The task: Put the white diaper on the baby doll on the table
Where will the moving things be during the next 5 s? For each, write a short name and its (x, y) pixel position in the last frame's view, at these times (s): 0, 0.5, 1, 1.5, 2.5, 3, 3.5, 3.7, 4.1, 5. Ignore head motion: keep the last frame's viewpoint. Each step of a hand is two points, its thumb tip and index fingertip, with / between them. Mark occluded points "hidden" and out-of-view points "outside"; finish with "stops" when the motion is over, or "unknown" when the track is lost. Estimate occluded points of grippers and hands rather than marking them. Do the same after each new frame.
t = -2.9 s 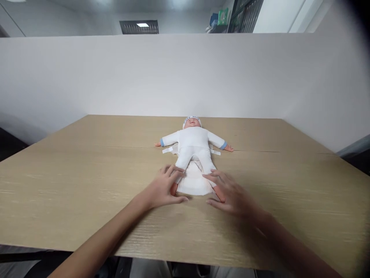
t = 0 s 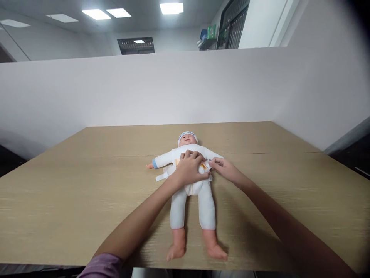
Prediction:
white diaper: (194, 182) (192, 184) (190, 177) (187, 182) (190, 181) (190, 179) (191, 176) stops
left hand: (209, 174)/(206, 163) (206, 177)/(207, 158) (169, 174)/(165, 168) (165, 169)/(161, 175) (180, 164)/(174, 168) (187, 203)/(185, 205) (191, 191)/(182, 195) (188, 187)/(180, 192) (185, 186)/(182, 187) (185, 184)/(176, 177)
right hand: (210, 162)/(215, 170) (206, 176)/(200, 165) (201, 175)/(195, 166) (178, 167)/(186, 168) (185, 162)/(190, 164) (199, 203)/(199, 204) (197, 193)/(199, 197) (195, 191)/(195, 191) (195, 193)/(194, 189) (200, 185)/(203, 183)

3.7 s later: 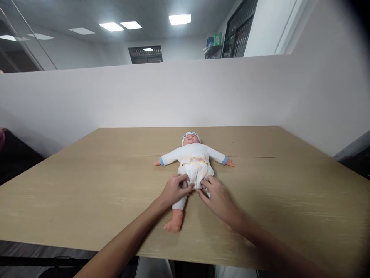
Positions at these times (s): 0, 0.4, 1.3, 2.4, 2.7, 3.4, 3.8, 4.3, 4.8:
left hand: (193, 186)/(186, 190) (191, 184)/(188, 185) (191, 183)/(182, 176) (191, 179)/(188, 182) (192, 182)/(188, 184) (190, 177)/(188, 184) (189, 177)/(190, 176) stops
right hand: (200, 190)/(200, 190) (200, 191)/(199, 188) (205, 184)/(208, 182) (204, 182)/(205, 186) (203, 182)/(206, 187) (203, 182)/(209, 189) (204, 182)/(205, 184) stops

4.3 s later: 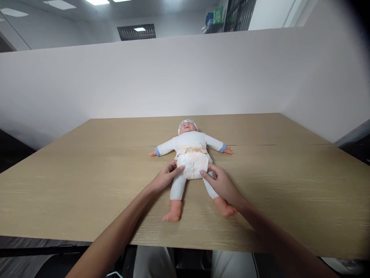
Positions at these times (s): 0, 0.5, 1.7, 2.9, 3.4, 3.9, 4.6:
baby doll in white outfit: (191, 150) (191, 150) (191, 150) (190, 152) outside outside outside
white diaper: (193, 164) (192, 163) (192, 163) (193, 166) outside outside outside
left hand: (184, 166)/(186, 168) (184, 166)/(186, 166) (175, 159)/(176, 165) (173, 151)/(168, 148) outside outside outside
right hand: (202, 171)/(202, 173) (202, 171)/(203, 175) (210, 162)/(211, 163) (209, 146)/(210, 145) (243, 244)/(232, 222) outside outside

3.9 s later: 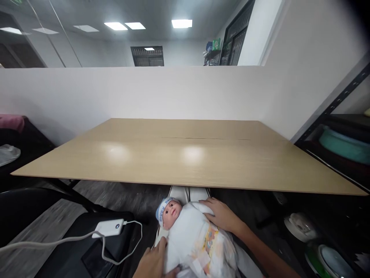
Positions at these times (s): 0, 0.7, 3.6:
baby doll in white outfit: (197, 238) (202, 239) (188, 237)
white diaper: (215, 253) (218, 255) (218, 211)
left hand: (175, 259)/(171, 246) (206, 247)/(206, 238) (230, 271)/(225, 242)
right hand: (207, 213)/(198, 203) (208, 214)/(208, 219) (224, 221)/(228, 215)

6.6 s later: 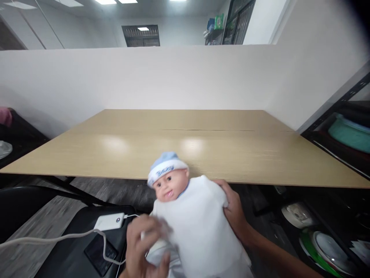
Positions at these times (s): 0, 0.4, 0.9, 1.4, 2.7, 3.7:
baby doll in white outfit: (208, 243) (203, 190) (200, 186) (197, 161) (194, 128) (194, 127)
left hand: (164, 252)/(162, 238) (177, 177)/(174, 164) (176, 171)/(175, 160) (174, 152)/(171, 148) (170, 127)/(170, 123) (171, 125)/(169, 123)
right hand: (213, 199)/(210, 187) (218, 166)/(217, 162) (221, 169)/(221, 162) (216, 153)/(218, 149) (212, 127)/(213, 121) (215, 128)/(215, 120)

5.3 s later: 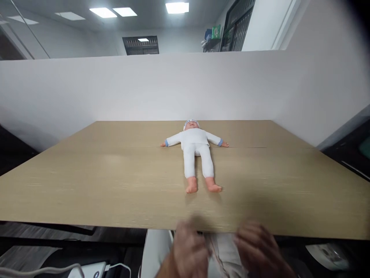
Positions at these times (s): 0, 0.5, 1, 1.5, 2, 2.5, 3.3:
white diaper: (223, 255) outside outside (202, 236) (203, 211) (202, 210) (206, 221)
left hand: (207, 258)/(213, 255) (230, 269)/(225, 262) outside (195, 232)/(189, 224) unknown
right hand: (241, 241)/(235, 243) (236, 263)/(238, 262) outside/(247, 276) (228, 223)/(230, 230) (233, 217)/(238, 221) (198, 222)/(192, 200) (198, 220)/(190, 199)

